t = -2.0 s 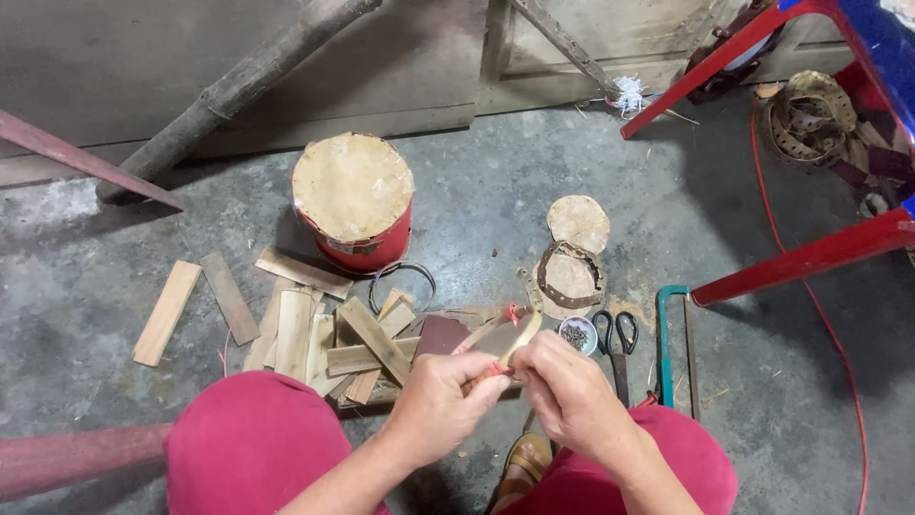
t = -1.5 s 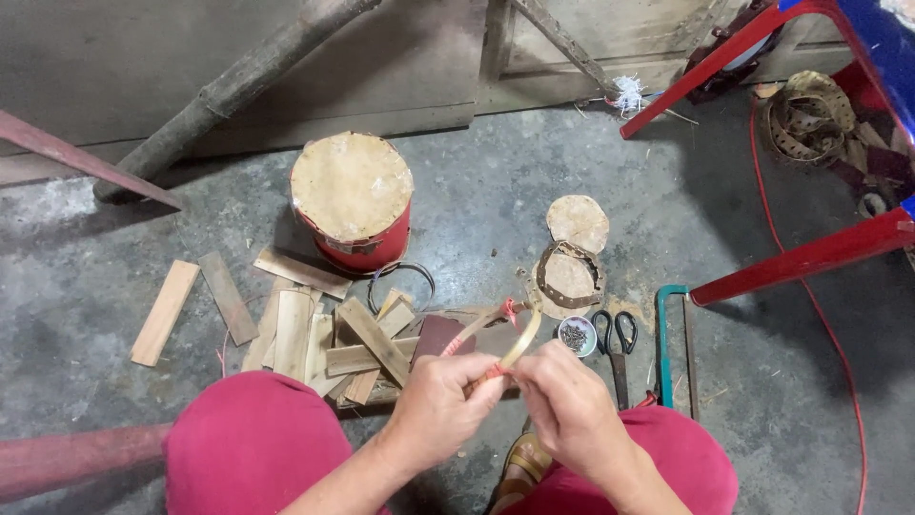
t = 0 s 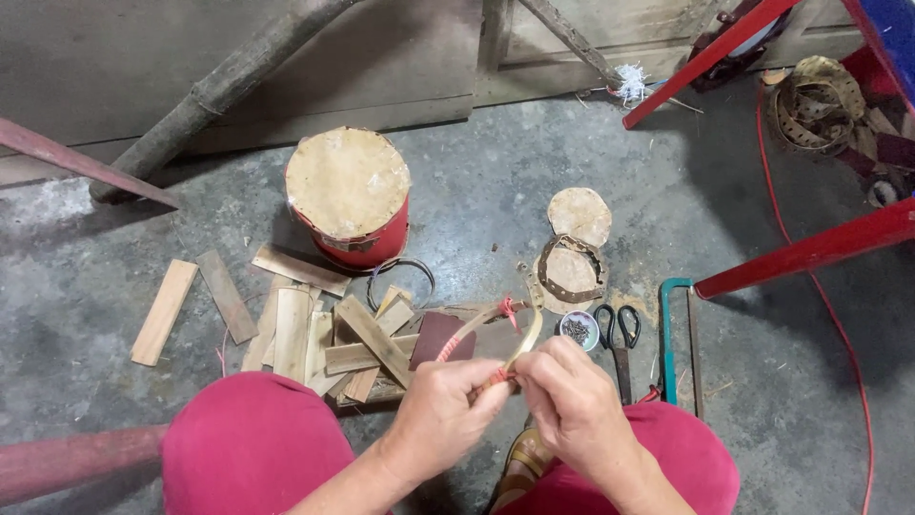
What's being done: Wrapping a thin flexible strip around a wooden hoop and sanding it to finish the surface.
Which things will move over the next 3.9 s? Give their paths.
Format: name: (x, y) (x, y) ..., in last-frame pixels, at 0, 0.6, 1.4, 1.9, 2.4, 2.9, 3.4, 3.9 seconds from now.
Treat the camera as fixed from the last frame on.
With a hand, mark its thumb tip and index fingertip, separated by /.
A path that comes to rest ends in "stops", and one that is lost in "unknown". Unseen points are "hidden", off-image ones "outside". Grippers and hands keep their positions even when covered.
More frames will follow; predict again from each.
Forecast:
thin bamboo hoop wrapped with red strip: (486, 343) (476, 341) (474, 346) (461, 336) (463, 349) (490, 338) (509, 326) (545, 305)
left hand: (497, 386)/(496, 401) (490, 386)/(497, 389) (490, 395)/(500, 393) (478, 386)/(491, 384) (485, 394)/(478, 396) (493, 384)/(496, 369) (463, 378)/(462, 376) (509, 337)/(517, 324)
right hand: (526, 380)/(518, 374) (521, 381)/(513, 374) (505, 386)/(494, 379) (528, 380)/(523, 354) (501, 392)/(511, 392) (505, 373)/(508, 375) (518, 359)/(521, 362) (527, 339)/(533, 342)

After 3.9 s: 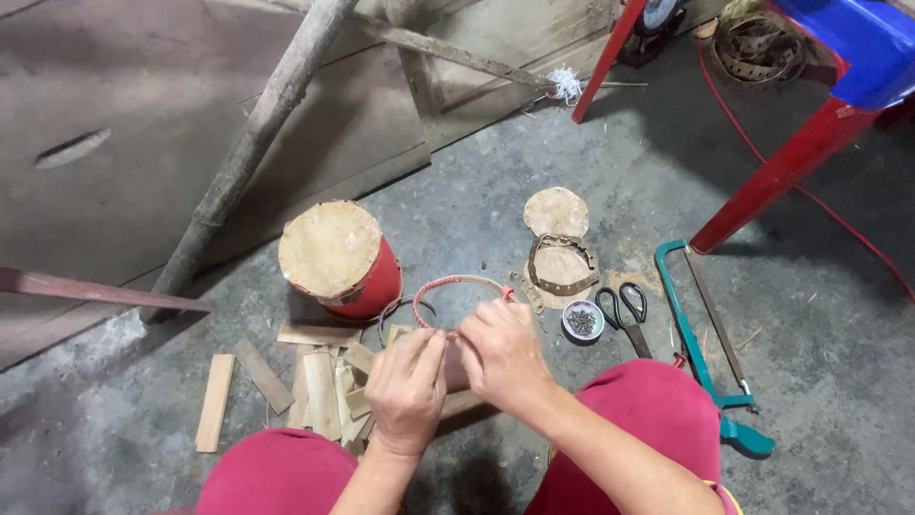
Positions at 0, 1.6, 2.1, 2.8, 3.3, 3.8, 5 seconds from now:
thin bamboo hoop wrapped with red strip: (465, 306) hidden hidden (457, 322) (472, 313) (463, 310) (447, 290)

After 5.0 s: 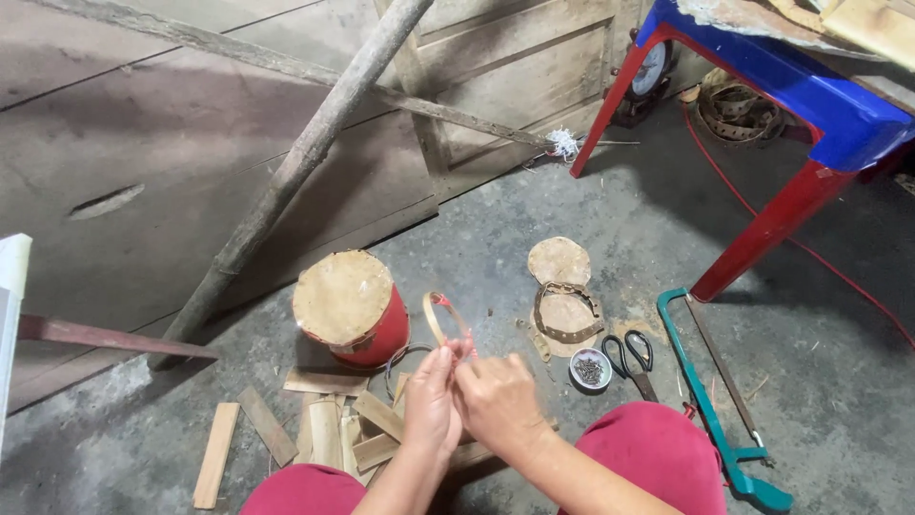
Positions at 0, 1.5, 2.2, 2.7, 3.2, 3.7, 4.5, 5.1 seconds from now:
thin bamboo hoop wrapped with red strip: (450, 332) (458, 383) (455, 383) (462, 382) (467, 383) (460, 374) (434, 349) (446, 382)
left hand: (445, 352)/(456, 344) (458, 396)/(456, 393) (463, 399)/(452, 353) (471, 402)/(476, 406) (462, 391)/(474, 391) (456, 408)/(462, 407) (467, 398)/(471, 398) (472, 399)/(470, 431)
right hand: (453, 379)/(460, 372) (469, 394)/(478, 393) (471, 375)/(461, 375) (472, 381)/(460, 386) (480, 392)/(481, 386) (476, 386)/(468, 386) (466, 394)/(444, 382) (481, 385)/(470, 383)

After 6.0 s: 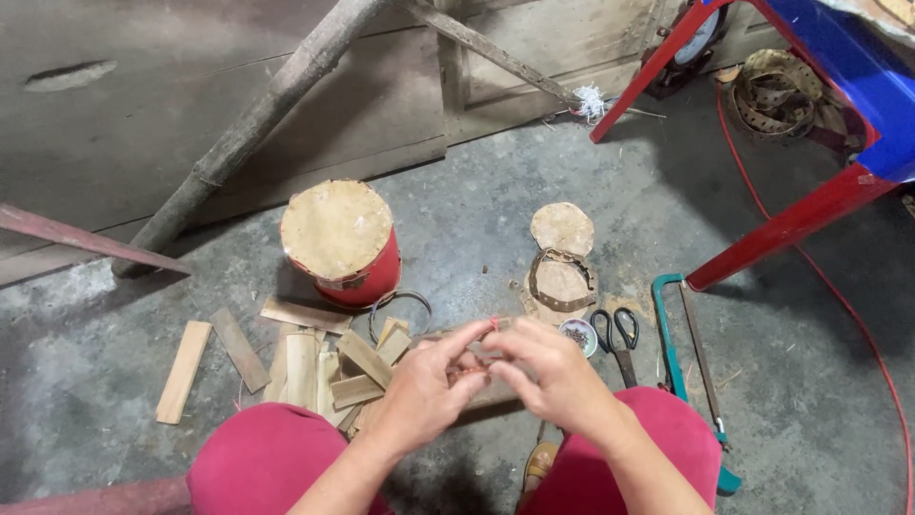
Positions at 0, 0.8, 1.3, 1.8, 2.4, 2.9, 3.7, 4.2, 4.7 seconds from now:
thin bamboo hoop wrapped with red strip: (469, 348) (479, 367) (484, 342) (478, 323) (509, 336) hidden hidden (493, 314) (501, 351)
left hand: (480, 381)/(489, 324) (444, 339)/(439, 286) (443, 322)/(456, 311) (449, 306)/(459, 303) (499, 346)/(503, 344) (515, 346)/(513, 350) (513, 349)/(511, 355) (451, 290)/(468, 280) (447, 299)/(472, 335)
right hand: (496, 366)/(486, 352) (525, 330)/(514, 322) (528, 307)/(504, 275) (500, 297)/(487, 293) (534, 316)/(523, 304) (511, 309)/(506, 311) (515, 312)/(512, 318) (519, 283)/(510, 283) (566, 282)/(517, 278)

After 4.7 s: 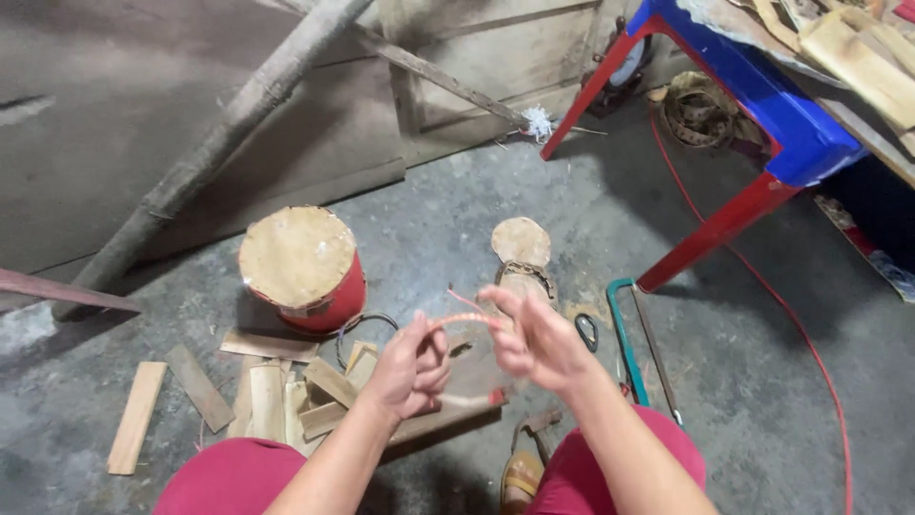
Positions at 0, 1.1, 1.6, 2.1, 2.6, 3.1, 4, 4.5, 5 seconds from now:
thin bamboo hoop wrapped with red strip: (473, 359) (450, 354) (445, 356) (445, 354) (443, 350) (441, 329) (489, 344) hidden hidden
left hand: (419, 313)/(445, 346) (410, 323)/(447, 322) (401, 319)/(456, 339) (398, 321)/(420, 367) (395, 318)/(421, 365) (389, 294)/(413, 338) (473, 337)/(474, 338) (482, 368)/(479, 374) (475, 369)/(474, 368)
right hand: (529, 288)/(484, 287) (483, 297)/(442, 305) (477, 298)/(434, 328) (475, 300)/(440, 330) (471, 297)/(436, 326) (481, 272)/(438, 290) (497, 280)/(490, 269) (481, 334)/(479, 341) (480, 341)/(484, 356)

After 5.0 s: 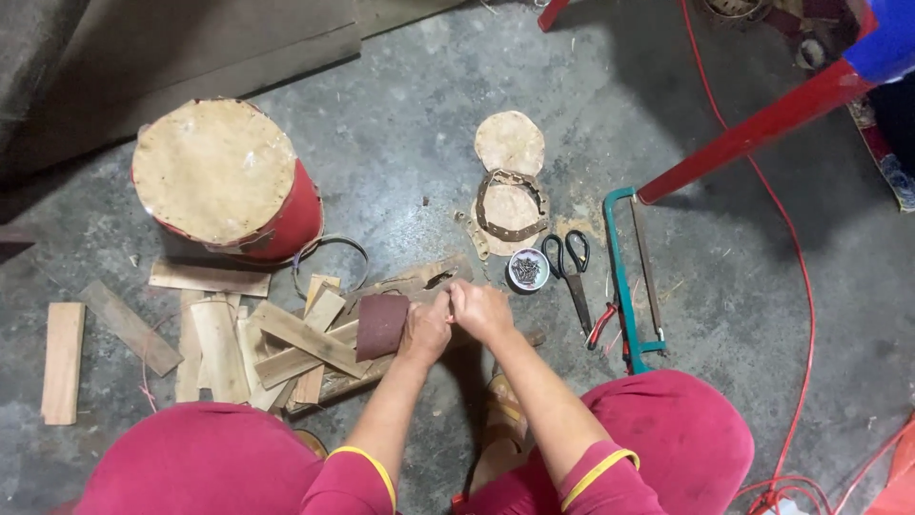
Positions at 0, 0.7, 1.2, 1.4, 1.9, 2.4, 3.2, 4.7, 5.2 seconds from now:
thin bamboo hoop wrapped with red strip: hidden hidden hidden hidden hidden hidden hidden (449, 331) (435, 289)
left hand: (445, 313)/(444, 311) (457, 315)/(456, 320) (442, 301)/(439, 324) (442, 301)/(439, 325) (446, 300)/(441, 324) (443, 298)/(446, 323) (446, 302)/(447, 327) (395, 319)/(401, 272) (389, 292)/(401, 264)
right hand: (452, 285)/(455, 299) (456, 282)/(463, 300) (448, 292)/(456, 307) (447, 294)/(455, 306) (448, 295)/(457, 309) (447, 295)/(457, 311) (450, 300)/(459, 315) (478, 277)/(455, 270) (507, 253)/(497, 209)

